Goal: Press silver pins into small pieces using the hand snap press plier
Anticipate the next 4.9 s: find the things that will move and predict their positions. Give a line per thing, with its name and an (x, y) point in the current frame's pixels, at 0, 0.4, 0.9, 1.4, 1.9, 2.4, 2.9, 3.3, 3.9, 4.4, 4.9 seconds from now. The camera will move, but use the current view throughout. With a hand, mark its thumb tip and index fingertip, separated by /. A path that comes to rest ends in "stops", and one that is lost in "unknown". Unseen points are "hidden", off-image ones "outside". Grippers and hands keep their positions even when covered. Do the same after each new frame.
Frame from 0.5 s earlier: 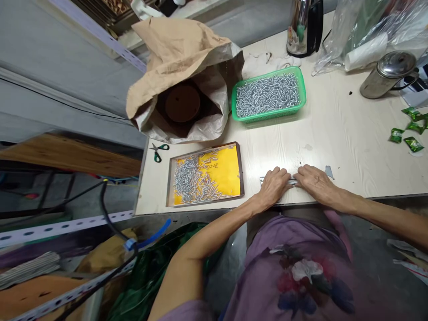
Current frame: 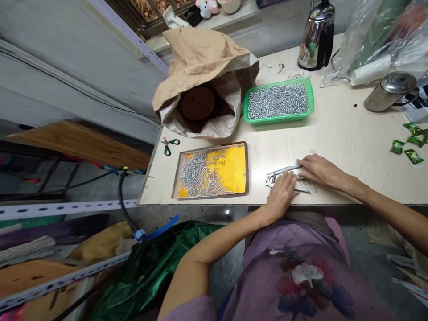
silver hand snap press plier: (281, 177) (277, 180) (276, 179) (274, 184) (285, 177) (285, 177) (285, 177) (287, 177) (284, 179) stops
small silver pin: hidden hidden hidden hidden hidden (238, 175) (271, 189) (279, 184) (278, 188) stops
left hand: (299, 191)/(298, 176) (313, 211)/(310, 190) (241, 177)/(245, 175) (242, 178)/(243, 182) (238, 179)/(241, 182) (239, 177)/(242, 177) (272, 188)/(270, 190) (280, 186)/(279, 189) (279, 188)/(277, 193) stops
right hand: (298, 174)/(296, 167) (285, 163)/(282, 166) (265, 188)/(267, 190) (277, 184)/(278, 187) (299, 177)/(297, 182) (270, 185)/(268, 191) (275, 126)/(272, 127) (309, 179)/(305, 179) (308, 180)/(305, 186) (308, 180)/(303, 187) (297, 185)/(285, 160)

